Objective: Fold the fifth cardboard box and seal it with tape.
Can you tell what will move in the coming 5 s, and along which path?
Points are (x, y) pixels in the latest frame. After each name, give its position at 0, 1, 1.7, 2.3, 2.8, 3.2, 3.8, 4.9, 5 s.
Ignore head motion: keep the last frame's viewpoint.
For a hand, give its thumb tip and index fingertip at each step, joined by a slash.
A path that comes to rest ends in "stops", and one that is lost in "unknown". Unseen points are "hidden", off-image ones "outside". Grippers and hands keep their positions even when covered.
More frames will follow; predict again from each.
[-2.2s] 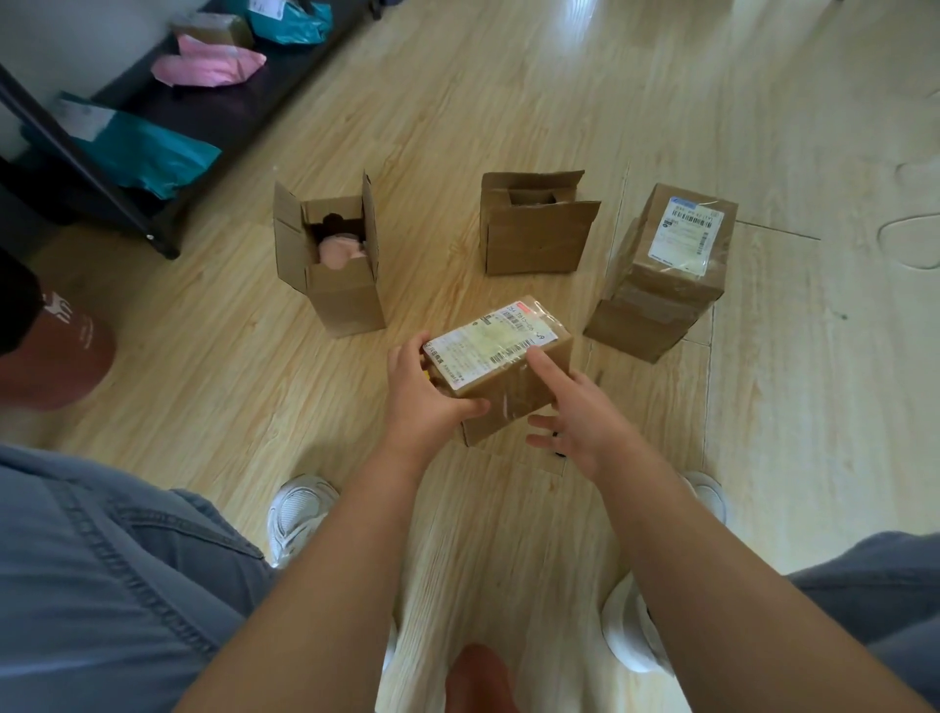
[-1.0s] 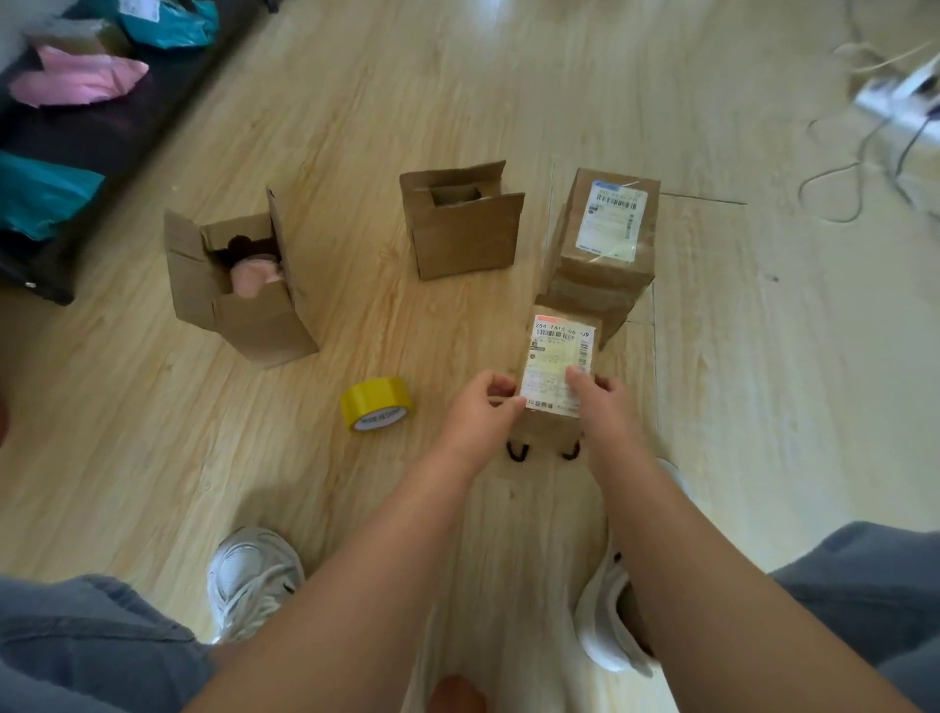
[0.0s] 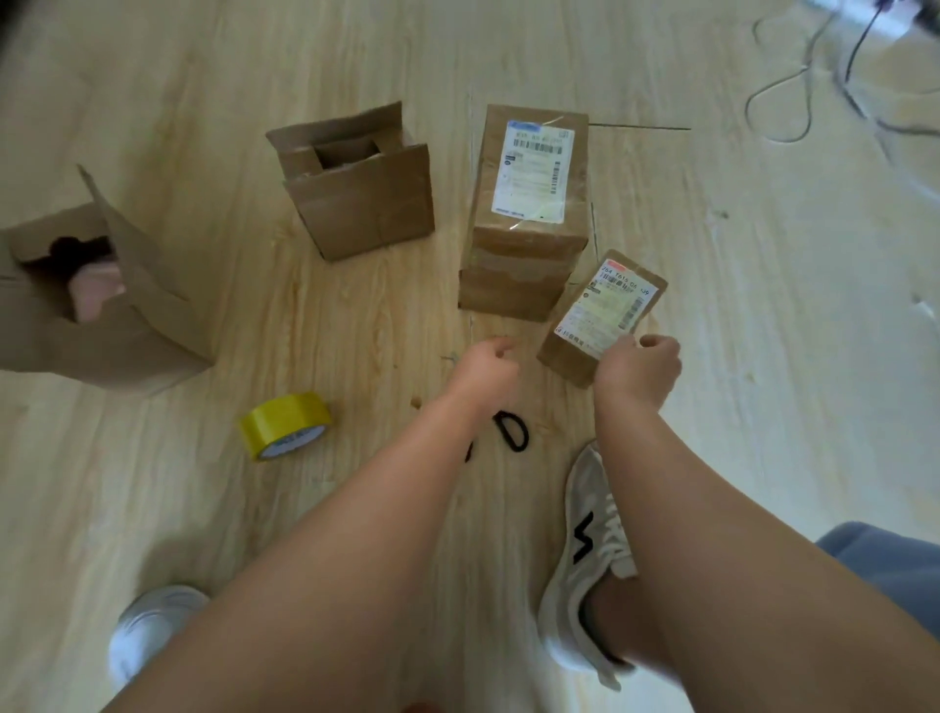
cardboard box with pink item inside: (97, 297) (97, 297) (83, 313) (118, 326) (141, 353) (234, 379) stops
yellow packing tape roll: (286, 425) (286, 425) (286, 425) (281, 434) (302, 406) (391, 392) (434, 421) (496, 400) (484, 408)
left hand: (508, 364)/(510, 335) (99, 412)/(87, 409) outside/(19, 374) (19, 403)/(54, 394) (53, 433)/(82, 423) (176, 447)/(191, 445) (380, 421)/(382, 411) (397, 404)/(415, 390) (371, 397)/(393, 378)
right hand: (636, 337)/(643, 337) (253, 356)/(258, 346) (160, 362)/(156, 350) (298, 452)/(289, 418) (307, 436)/(321, 419) (415, 412)/(414, 401) (472, 413)/(459, 407) (525, 378)/(538, 361) (504, 366)/(512, 346)

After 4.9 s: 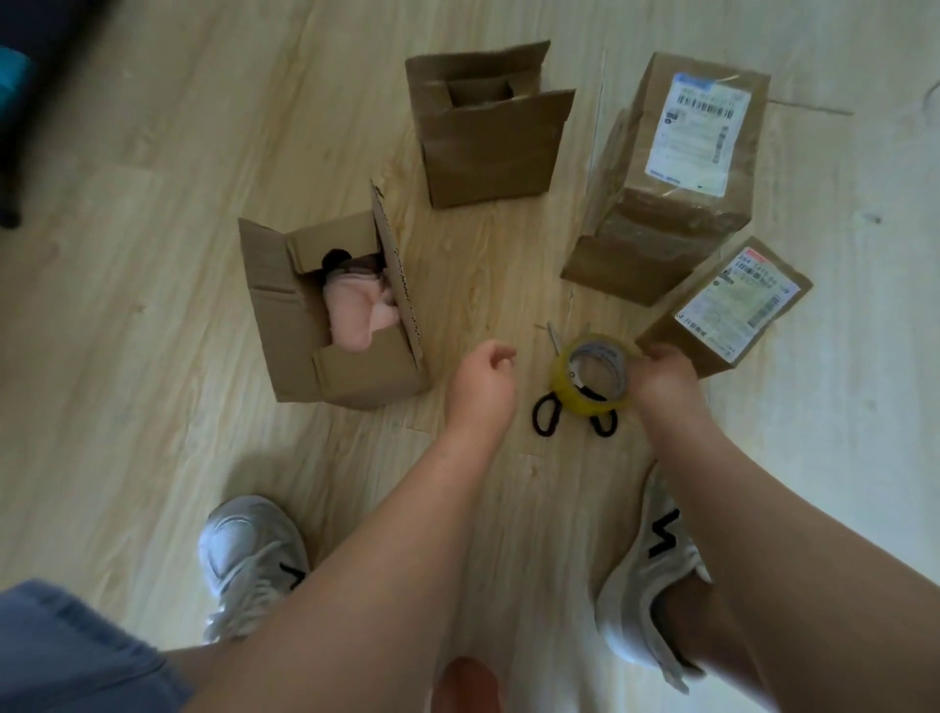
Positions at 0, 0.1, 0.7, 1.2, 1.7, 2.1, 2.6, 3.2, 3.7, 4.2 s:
cardboard box with pink item inside: (345, 309) (345, 309) (349, 314) (412, 378) (433, 380) (423, 382) (373, 375) (351, 364) (362, 360) (413, 369)
left hand: (499, 360)/(519, 349) (486, 347)/(511, 331) (296, 366)/(310, 379) (371, 430)/(368, 408) (409, 440)/(397, 388) (390, 440)/(381, 386) (384, 418)/(313, 403) (305, 413)/(315, 408) (367, 398)/(295, 386) (370, 397)/(393, 406)
right hand: (633, 357)/(645, 342) (619, 340)/(626, 321) (400, 342)/(385, 319) (463, 411)/(453, 388) (450, 438)/(474, 413) (432, 445)/(457, 435) (408, 513)/(387, 431) (449, 399)/(431, 398) (414, 432)/(409, 393) (401, 450)/(466, 363)

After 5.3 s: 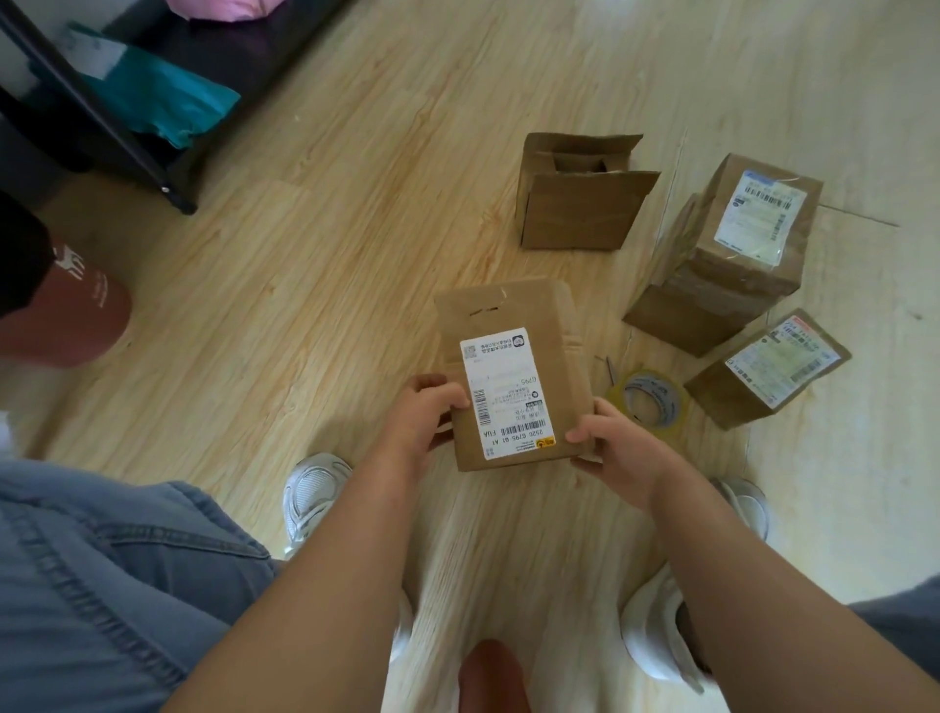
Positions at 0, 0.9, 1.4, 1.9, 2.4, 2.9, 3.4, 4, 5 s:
cardboard box with pink item inside: (514, 376) (507, 362) (495, 371) (500, 361) (506, 363) (511, 432) stops
yellow packing tape roll: (646, 403) (646, 403) (646, 403) (646, 403) (646, 400) (635, 352) (559, 387) (547, 402) (589, 414)
left hand: (464, 407)/(452, 386) (490, 372)/(473, 361) (481, 387)/(461, 363) (480, 381)/(430, 342) (488, 393)/(453, 371) (498, 343)/(485, 324) (523, 342)/(521, 342) (512, 325)/(514, 331) (531, 350)/(516, 351)
right hand: (567, 443)/(552, 416) (526, 409)/(566, 369) (544, 415)/(526, 387) (606, 384)/(602, 365) (656, 432)/(642, 413) (649, 367)/(631, 365) (574, 387)/(549, 387) (581, 408)/(563, 416) (565, 397)/(594, 373)

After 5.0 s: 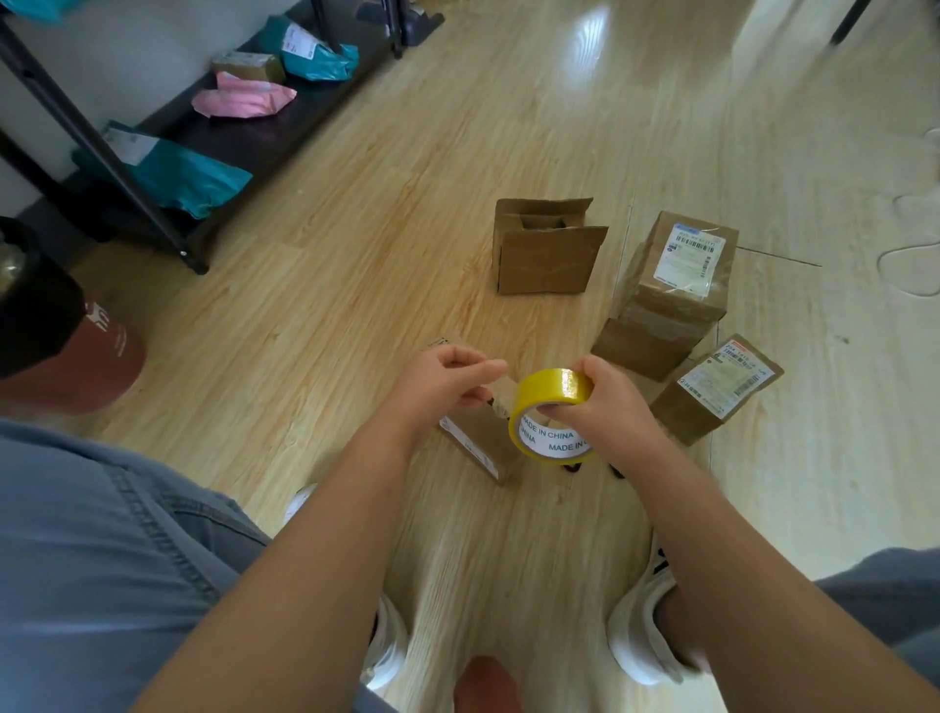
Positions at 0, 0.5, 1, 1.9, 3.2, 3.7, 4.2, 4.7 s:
cardboard box with pink item inside: (482, 426) (482, 426) (482, 426) (482, 426) (482, 426) (457, 342) (472, 341) (481, 347)
yellow packing tape roll: (552, 416) (550, 411) (511, 425) (491, 386) (483, 376) (483, 372) (499, 382) (548, 425)
left hand: (502, 365)/(491, 369) (492, 398)/(491, 407) (455, 368)/(452, 367) (405, 330)/(405, 333) (423, 348)/(416, 347) (433, 349)/(432, 348) stops
right hand: (533, 405)/(557, 384) (532, 403)/(557, 380) (486, 411)/(501, 410) (469, 367)/(505, 386) (470, 361)/(499, 377) (464, 358)/(495, 373) (481, 367)/(506, 401) (529, 404)/(563, 448)

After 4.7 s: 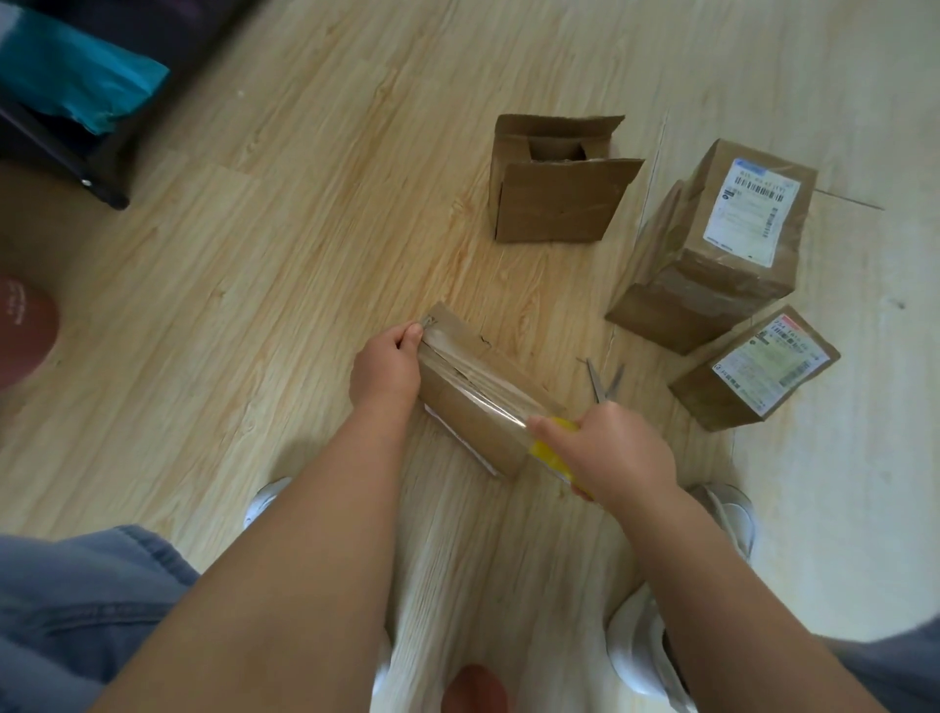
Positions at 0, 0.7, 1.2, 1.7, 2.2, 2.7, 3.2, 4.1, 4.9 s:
cardboard box with pink item inside: (479, 391) (485, 393) (470, 390) (468, 389) (470, 384) (454, 382) (472, 426) (488, 404) (446, 382)
yellow packing tape roll: (561, 453) (561, 477) (559, 480) (561, 479) (556, 474) (553, 449) (542, 427) (590, 440) (546, 434)
left hand: (410, 321)/(416, 322) (424, 334)/(404, 298) (471, 390)/(454, 343) (474, 444)/(499, 382) (494, 449)/(540, 369) (472, 443)/(526, 345) (442, 462)/(486, 320) (429, 459)/(442, 316) (452, 414)/(456, 335)
right hand: (535, 412)/(576, 469) (531, 426)/(576, 476) (526, 423)/(566, 476) (540, 437)/(552, 470) (538, 434)/(559, 468) (530, 443)/(563, 461) (516, 403)/(580, 438) (539, 403)/(599, 431) (501, 389)/(531, 426)

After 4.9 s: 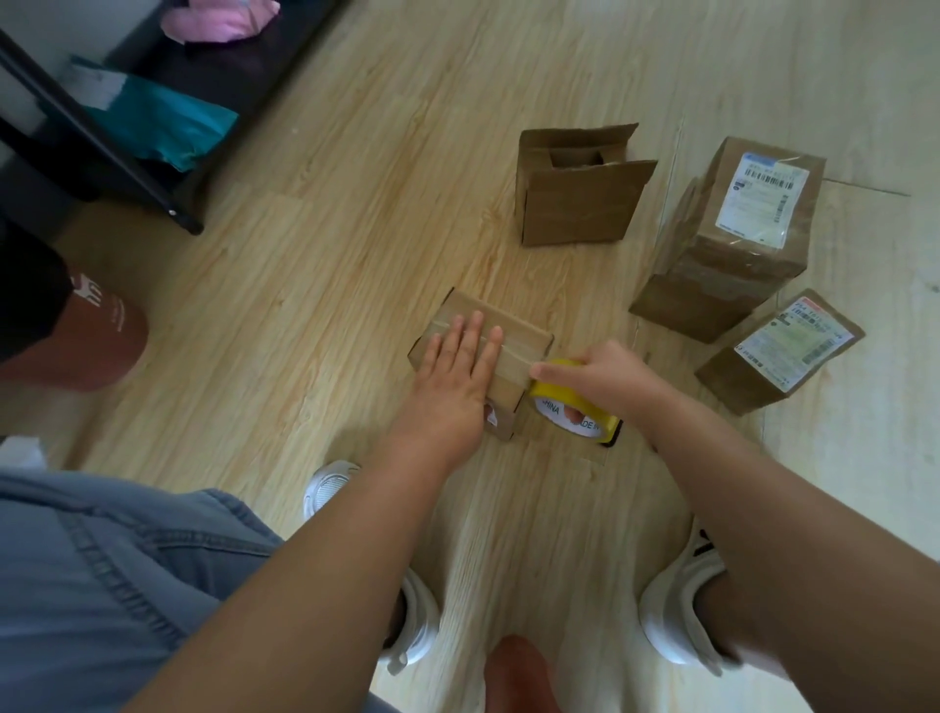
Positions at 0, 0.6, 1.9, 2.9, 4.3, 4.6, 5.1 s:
cardboard box with pink item inside: (482, 357) (478, 360) (515, 363) (509, 364) (494, 351) (493, 352) (486, 347)
yellow packing tape roll: (573, 403) (574, 411) (600, 382) (614, 380) (603, 412) (583, 411) (588, 403)
left hand: (487, 390)/(490, 318) (501, 409)/(547, 305) (473, 399)/(488, 283) (443, 407)/(452, 303) (519, 402)/(526, 333) (523, 404)/(526, 331) (543, 416)/(565, 312)
right hand: (531, 363)/(560, 398) (536, 380)/(581, 404) (565, 342)/(638, 365) (575, 356)/(636, 378) (576, 387)/(606, 414) (562, 384)/(585, 414) (560, 373)/(589, 403)

